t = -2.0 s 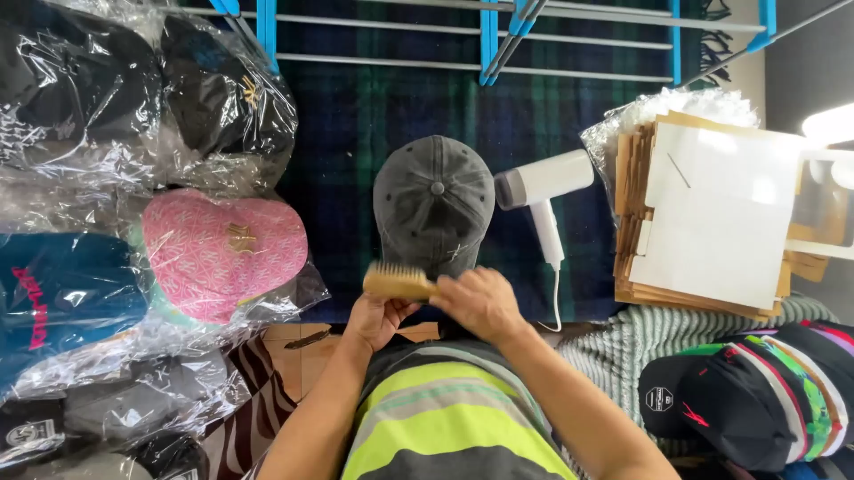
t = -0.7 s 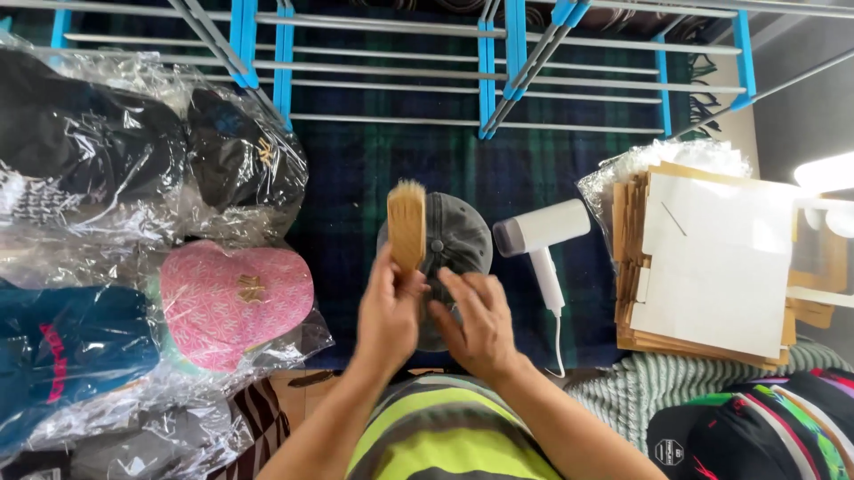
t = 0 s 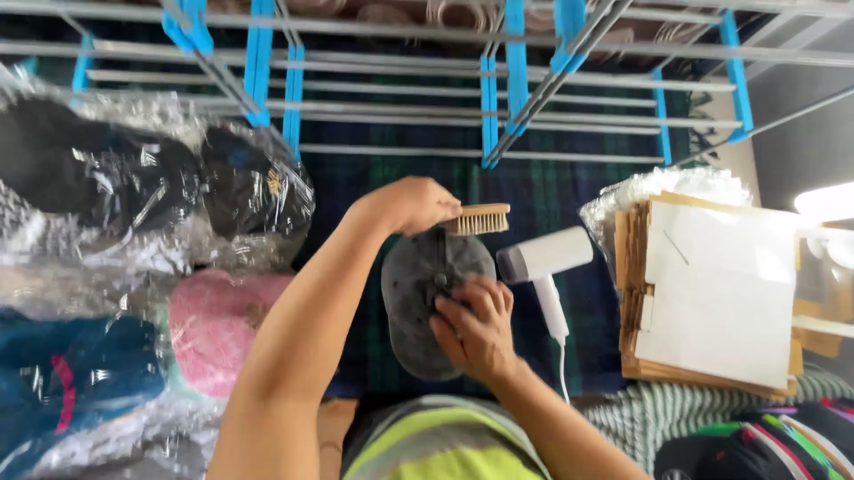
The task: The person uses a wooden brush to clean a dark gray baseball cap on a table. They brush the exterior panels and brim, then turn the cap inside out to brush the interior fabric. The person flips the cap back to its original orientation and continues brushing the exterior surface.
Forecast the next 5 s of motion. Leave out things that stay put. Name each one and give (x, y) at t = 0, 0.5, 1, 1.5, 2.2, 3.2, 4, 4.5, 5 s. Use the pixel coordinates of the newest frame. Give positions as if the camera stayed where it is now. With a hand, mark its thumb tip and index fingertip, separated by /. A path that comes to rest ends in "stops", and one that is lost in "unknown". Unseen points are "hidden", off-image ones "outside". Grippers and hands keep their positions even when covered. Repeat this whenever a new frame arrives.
wooden brush: (478, 217) (446, 251) (445, 226) (403, 229) (371, 308) (407, 308) (502, 265) (505, 298) (518, 301)
left hand: (456, 208)/(456, 216) (418, 271)/(418, 246) (420, 247)/(420, 223) (382, 258)/(377, 237) (369, 341)/(357, 321) (433, 356)/(417, 339) (402, 351)/(407, 352) (402, 352)/(407, 352) (400, 353)/(402, 357)
right hand: (431, 319)/(435, 302) (429, 295)/(470, 257) (429, 302)/(466, 264) (444, 294)/(463, 262) (449, 291)/(459, 259) (428, 369)/(428, 332) (521, 279)/(516, 285) (516, 337)/(500, 333) (527, 337)/(526, 343)

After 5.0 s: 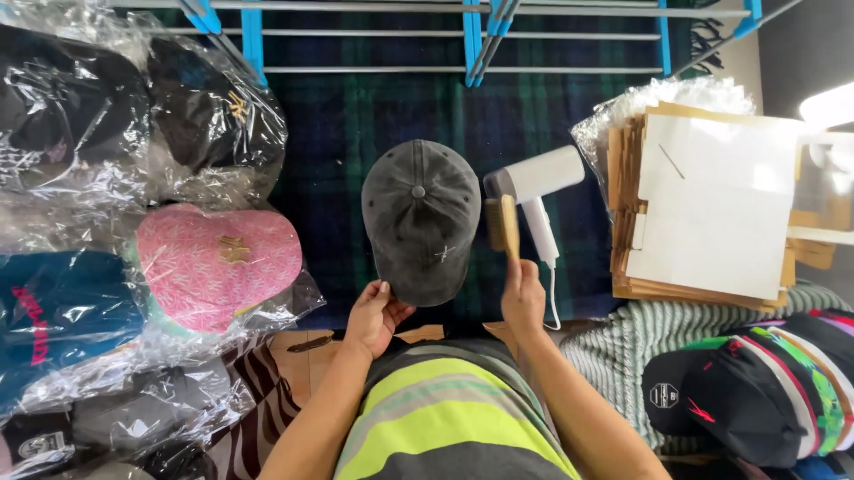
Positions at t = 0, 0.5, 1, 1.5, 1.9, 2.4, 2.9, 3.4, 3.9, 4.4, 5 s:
wooden brush: (504, 225) (406, 322) (426, 310) (506, 250) (489, 265) (449, 266) (485, 233) (484, 164) (414, 207) (441, 140) (437, 108)
dark gray baseball cap: (420, 219) (421, 215) (421, 216) (420, 218) (421, 218) (422, 218) (424, 227) (420, 223) (416, 195) (419, 215) (416, 209)
left hand: (385, 284)/(388, 288) (383, 285)/(386, 291) (382, 286)/(386, 290) (383, 283)/(387, 288) (382, 283)/(387, 286) (384, 282)/(389, 286) (385, 286)/(389, 291) (384, 283)/(388, 288) (440, 261)/(415, 218) (409, 153)/(422, 139) (424, 107)/(416, 113)
right hand: (513, 260)/(513, 267) (435, 334)/(445, 320) (456, 324)/(463, 313) (518, 284)/(527, 280) (509, 293)/(519, 289) (472, 299)/(491, 292) (491, 271)/(474, 283) (506, 191)/(497, 220) (440, 269)/(443, 249) (405, 245)/(406, 228) (405, 244)/(407, 227)

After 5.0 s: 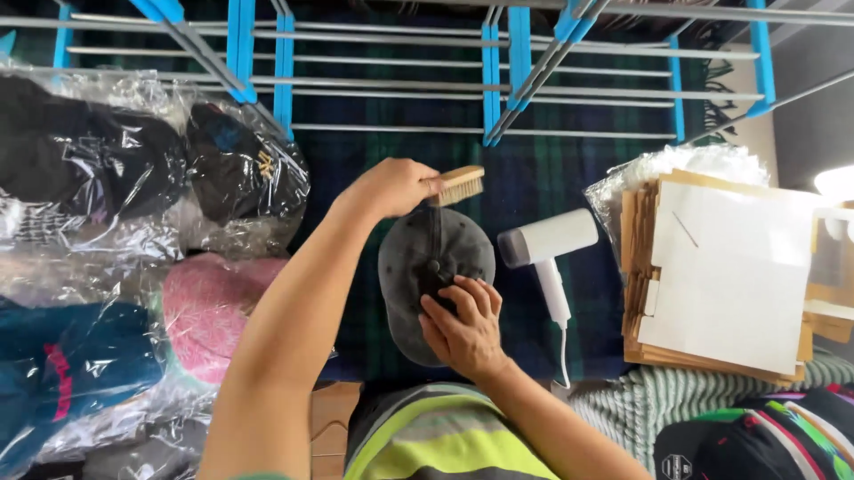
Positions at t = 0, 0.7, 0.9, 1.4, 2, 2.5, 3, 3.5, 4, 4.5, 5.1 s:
wooden brush: (458, 184) (361, 287) (386, 270) (375, 325) (359, 357) (404, 386) (423, 359) (420, 334) (461, 273) (506, 263) (503, 268)
left hand: (446, 185)/(437, 185) (350, 302)/(349, 295) (378, 305)/(368, 276) (376, 357)/(364, 335) (400, 368)/(391, 354) (347, 341)/(400, 333) (396, 337)/(402, 338) (392, 334)/(395, 336) (395, 333)/(401, 334) (382, 264)/(372, 239) (389, 243)/(393, 224)
right hand: (422, 317)/(424, 300) (451, 230)/(452, 207) (447, 229)/(454, 205) (446, 227)/(453, 207) (415, 402)/(399, 378) (432, 400)/(434, 373) (457, 373)/(459, 361) (459, 344)/(462, 333) (480, 310)/(491, 311) (511, 302)/(497, 319) (514, 289)/(508, 311)

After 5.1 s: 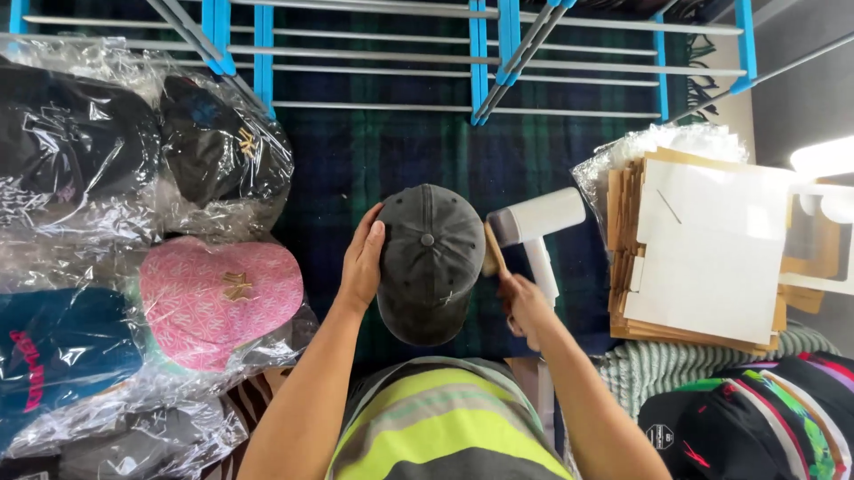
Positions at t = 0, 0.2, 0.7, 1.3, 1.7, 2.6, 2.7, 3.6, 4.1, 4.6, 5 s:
wooden brush: (492, 249) (503, 242) (526, 216) (493, 189) (531, 248) (537, 254) (513, 251) (439, 188) (483, 205) (504, 235) (472, 193)
white hair dryer: (536, 228) (536, 228) (536, 228) (536, 228) (537, 227) (567, 234) stops
left hand: (379, 221)/(382, 204) (379, 224)/(382, 206) (358, 260)/(357, 247) (361, 231)/(369, 213) (367, 283)/(349, 263) (384, 309)/(387, 303) (385, 307)/(389, 302) (462, 289)/(403, 245) (461, 293)/(412, 247) (461, 291)/(433, 250) (454, 288)/(470, 267)
right hand: (504, 270)/(498, 292) (513, 276)/(497, 290) (518, 244)/(510, 258) (482, 212)/(477, 232) (530, 276)/(549, 277) (506, 274)/(515, 269) (467, 292)/(473, 273) (475, 212)/(475, 213) (504, 239)/(495, 232) (524, 276)/(522, 258) (495, 216)/(486, 213)

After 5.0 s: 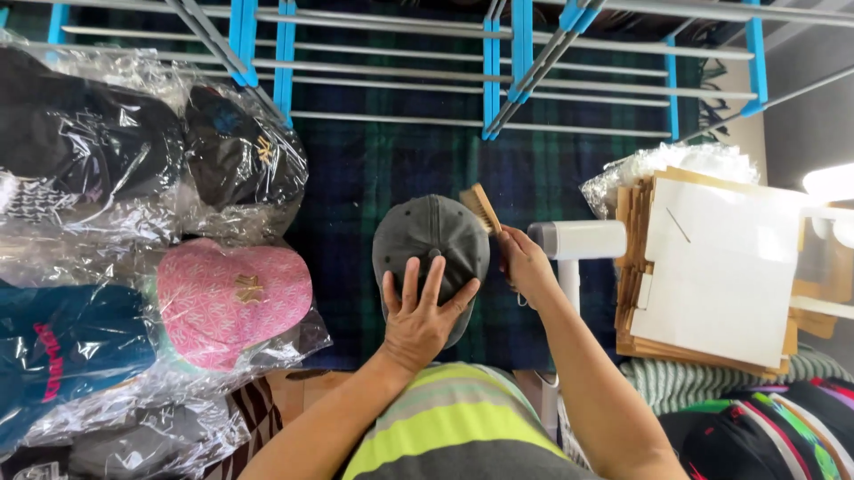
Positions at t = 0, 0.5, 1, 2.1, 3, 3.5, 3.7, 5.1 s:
wooden brush: (482, 208) (450, 220) (428, 216) (436, 164) (459, 206) (393, 217) (358, 250) (356, 257)
dark gray baseball cap: (431, 265) (431, 268) (429, 254) (430, 267) (428, 276) (426, 272) (426, 273) (424, 281)
left hand: (461, 301)/(477, 281) (457, 309)/(485, 291) (455, 261)/(432, 222) (426, 166)/(422, 159) (445, 209)/(447, 189) (370, 241)/(375, 231) (347, 257)/(345, 258) (352, 278)/(338, 259)
right hand: (504, 232)/(494, 228) (488, 242)/(478, 225) (454, 282)/(462, 250) (423, 293)/(431, 263) (447, 278)/(476, 233) (440, 266)/(461, 224) (431, 263)/(447, 223) (438, 256)/(448, 225)

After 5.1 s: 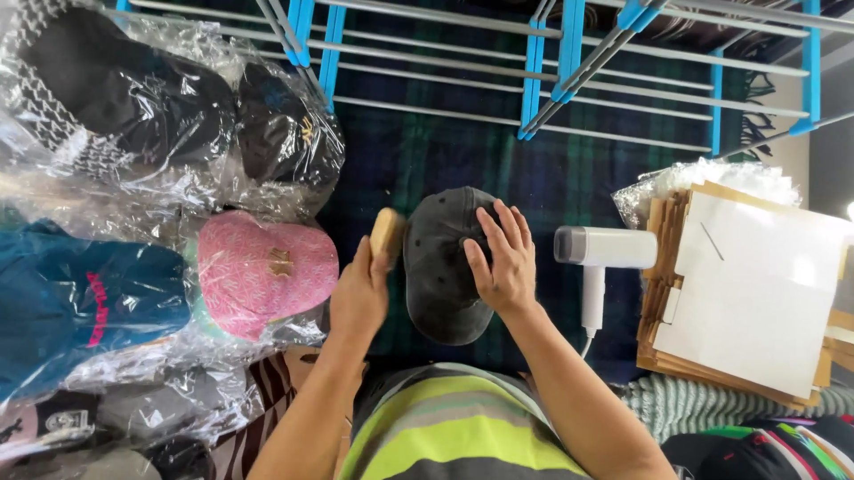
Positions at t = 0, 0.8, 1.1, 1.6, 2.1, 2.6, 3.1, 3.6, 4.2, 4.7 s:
wooden brush: (386, 237) (364, 276) (397, 277) (407, 229) (514, 190) (520, 279) (541, 295) (432, 313) (473, 343) (535, 292)
left hand: (381, 257)/(367, 238) (358, 295)/(365, 292) (415, 307)/(401, 294) (415, 312)/(423, 320) (412, 318)/(420, 320) (413, 312)/(418, 315) (411, 311)/(417, 314) (393, 310)/(415, 323) (413, 313)/(416, 321) (409, 313)/(414, 320)
right hand: (468, 242)/(481, 211) (466, 254)/(490, 228) (423, 335)/(423, 304) (453, 240)/(440, 237) (548, 235)/(549, 207) (521, 312)/(526, 296) (520, 339)/(553, 320) (458, 343)/(464, 324) (496, 362)/(502, 348) (535, 324)/(544, 319)

